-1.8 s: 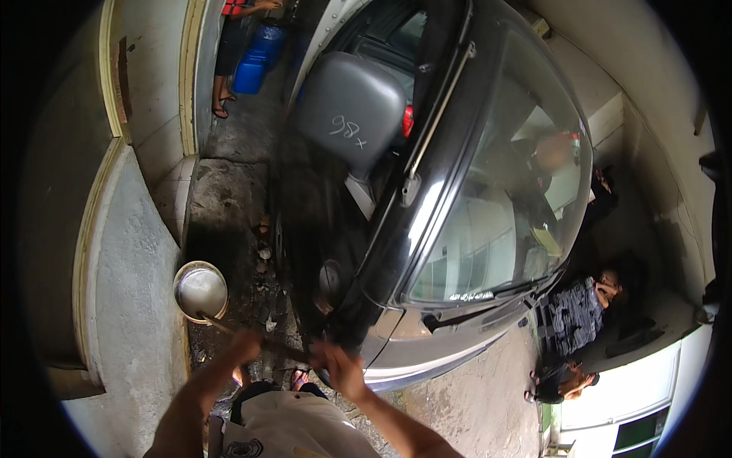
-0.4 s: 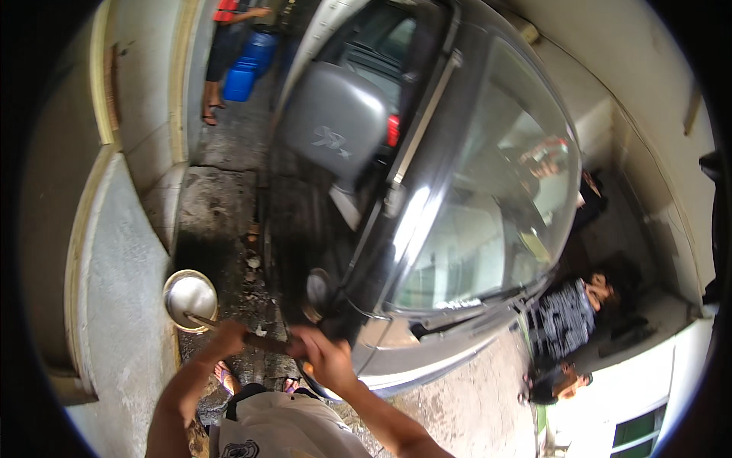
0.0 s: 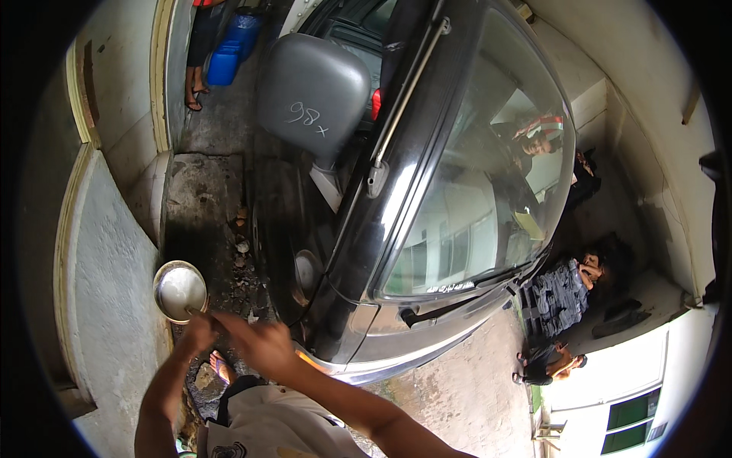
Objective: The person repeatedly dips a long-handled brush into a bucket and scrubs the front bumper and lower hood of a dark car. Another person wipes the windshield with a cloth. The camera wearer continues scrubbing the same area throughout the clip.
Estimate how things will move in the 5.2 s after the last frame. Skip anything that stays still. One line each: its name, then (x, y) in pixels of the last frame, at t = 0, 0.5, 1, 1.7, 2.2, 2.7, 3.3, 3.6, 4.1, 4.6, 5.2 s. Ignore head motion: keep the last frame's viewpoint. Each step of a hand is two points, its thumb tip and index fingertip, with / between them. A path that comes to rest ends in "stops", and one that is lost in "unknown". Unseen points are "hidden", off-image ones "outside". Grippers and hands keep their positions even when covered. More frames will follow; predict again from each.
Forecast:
long wooden stick: (213, 324) (249, 338) (229, 332) (204, 299) (250, 360) (218, 317) (239, 312) (198, 305) (257, 344) (236, 337) (234, 299)
left hand: (216, 329)/(218, 322) (246, 342)/(245, 333) (227, 340)/(229, 332) (205, 309)/(207, 306) (248, 365)/(250, 358) (218, 325)/(218, 318) (230, 322)/(227, 319) (215, 315)/(213, 309) (244, 342)/(243, 336) (232, 338)/(227, 335) (232, 311)/(229, 296)
right hand: (235, 334)/(225, 314) (322, 346)/(311, 338) (270, 353)/(257, 333) (215, 271)/(204, 251) (319, 388)/(312, 378) (239, 317)/(231, 294) (277, 314)/(271, 295) (222, 312)/(216, 294) (319, 357)/(314, 345) (278, 363)/(271, 340) (269, 255)/(257, 247)

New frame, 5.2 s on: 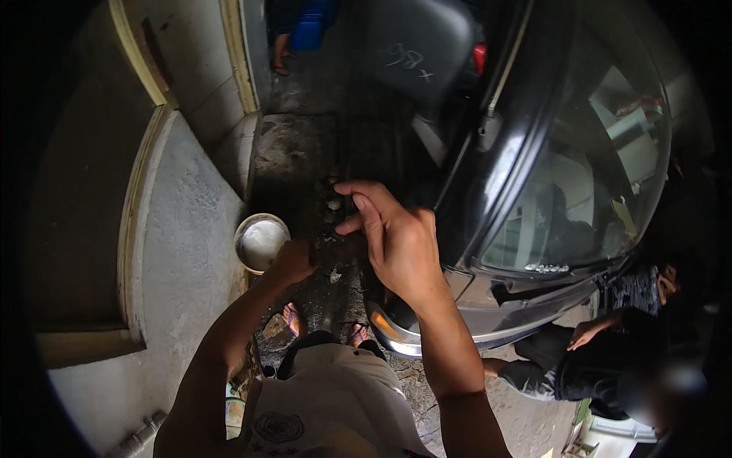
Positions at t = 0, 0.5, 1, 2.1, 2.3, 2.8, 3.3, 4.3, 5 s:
long wooden stick: (317, 252) (327, 311) hidden (320, 316) (338, 313) (287, 259) (323, 299) (307, 259) (318, 302)
left hand: (313, 264)/(313, 250) (331, 314)/(337, 302) (299, 252)/(299, 241) (314, 307)/(316, 300) (331, 312)/(333, 307) (296, 268)/(295, 254) (328, 303)/(331, 291) (318, 264)/(318, 254) (332, 303)/(334, 289)
right hand: (360, 204)/(348, 195) (397, 345)/(390, 341) (280, 205)/(267, 180) (364, 365)/(357, 354) (403, 352)/(403, 339) (290, 238)/(277, 217) (399, 329)/(388, 323) (389, 230)/(373, 218) (392, 339)/(382, 346)

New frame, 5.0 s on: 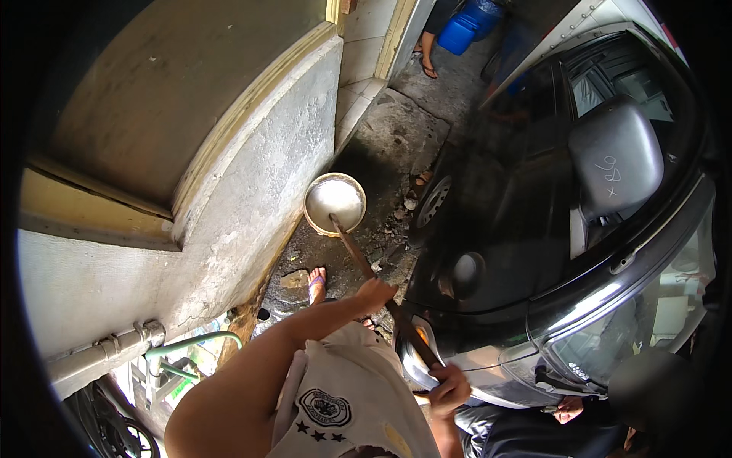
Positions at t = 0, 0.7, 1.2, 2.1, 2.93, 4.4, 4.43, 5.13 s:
long wooden stick: (384, 298) (377, 290) (403, 240) (419, 267) (408, 283) (376, 290) (380, 291) (386, 215)
left hand: (384, 300)/(392, 289) (371, 290)/(383, 275) (386, 246)/(393, 229) (398, 268)/(394, 257) (379, 272)/(380, 265) (365, 272)/(364, 268) (366, 279)/(365, 275) (386, 228)/(381, 225)
right hand: (455, 371)/(438, 371) (428, 363)/(419, 355) (510, 255)/(493, 231) (522, 301)/(515, 282) (473, 323)/(481, 308) (409, 334)/(430, 320) (413, 347)/(431, 333) (433, 184)/(434, 162)

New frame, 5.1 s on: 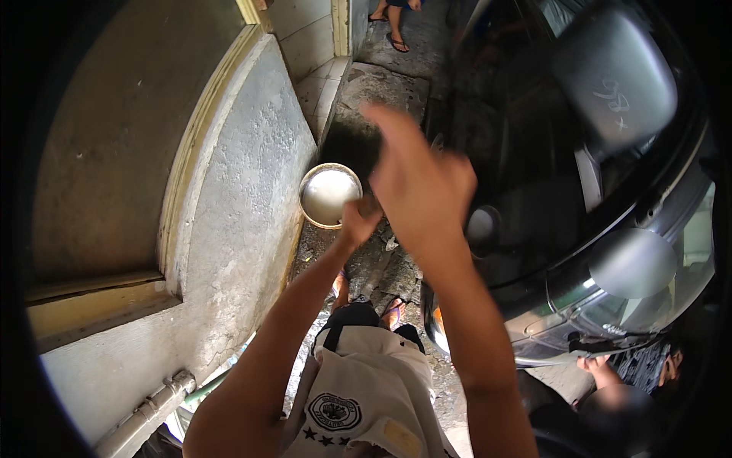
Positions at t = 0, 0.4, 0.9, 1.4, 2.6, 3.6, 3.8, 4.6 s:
long wooden stick: (367, 206) (395, 283) (391, 282) (386, 281) (416, 238) (419, 256) (386, 211) (433, 266)
left hand: (379, 213)/(374, 211) (406, 291)/(404, 283) (369, 197)/(367, 199) (397, 287)/(398, 279) (420, 249)/(415, 236) (419, 269)/(414, 258) (398, 230)/(392, 223) (428, 277)/(427, 271)
right hand: (394, 169)/(386, 143) (473, 359)/(460, 358) (320, 141)/(294, 112) (452, 362)/(438, 358) (575, 234)/(557, 217) (570, 274)/(557, 256) (498, 161)/(480, 150) (585, 301)/(578, 285)

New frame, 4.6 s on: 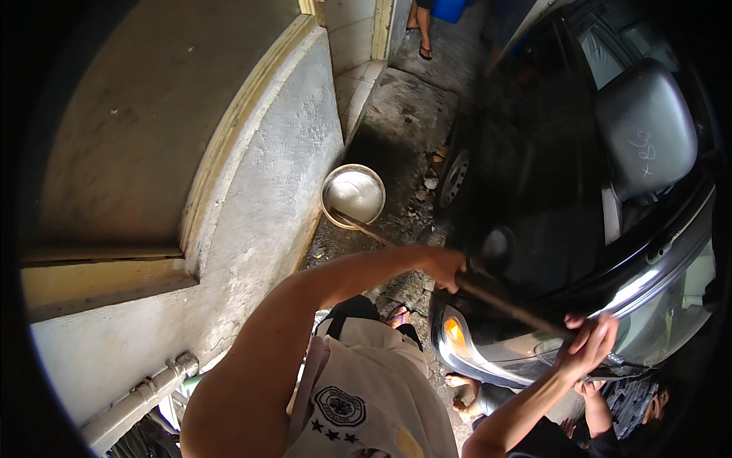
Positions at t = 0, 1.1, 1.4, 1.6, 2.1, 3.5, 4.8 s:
long wooden stick: (457, 278) (440, 220) (405, 280) (409, 304) (418, 216) (408, 302) (460, 265)
left hand: (447, 289)/(446, 282) (444, 231)/(439, 224) (411, 283)/(411, 276) (412, 313)/(416, 303) (426, 221)/(424, 217) (412, 308)/(415, 301) (456, 271)/(457, 257)
right hand: (596, 325)/(590, 310) (569, 166)/(547, 156) (479, 339)/(466, 329) (479, 375)/(471, 366) (494, 189)/(487, 166) (468, 376)/(465, 367) (584, 320)/(585, 301)

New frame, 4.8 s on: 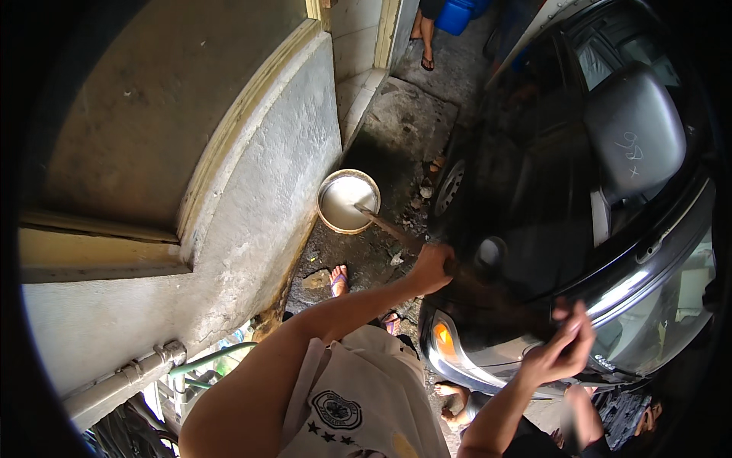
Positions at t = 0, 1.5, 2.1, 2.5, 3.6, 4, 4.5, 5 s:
long wooden stick: (450, 267) (401, 296) (452, 246) (401, 303) (416, 308) (420, 236) (410, 309) (420, 247)
left hand: (446, 275)/(448, 261) (401, 297)/(401, 293) (443, 246)/(440, 240) (405, 303)/(405, 297) (416, 311)/(420, 303) (425, 246)/(425, 237) (414, 320)/(419, 310) (422, 252)/(422, 245)
right hand: (572, 319)/(573, 301) (454, 359)/(453, 352) (556, 261)/(552, 245) (443, 376)/(439, 370) (480, 378)/(477, 367) (508, 224)/(499, 205) (472, 382)/(469, 372) (499, 255)/(490, 241)

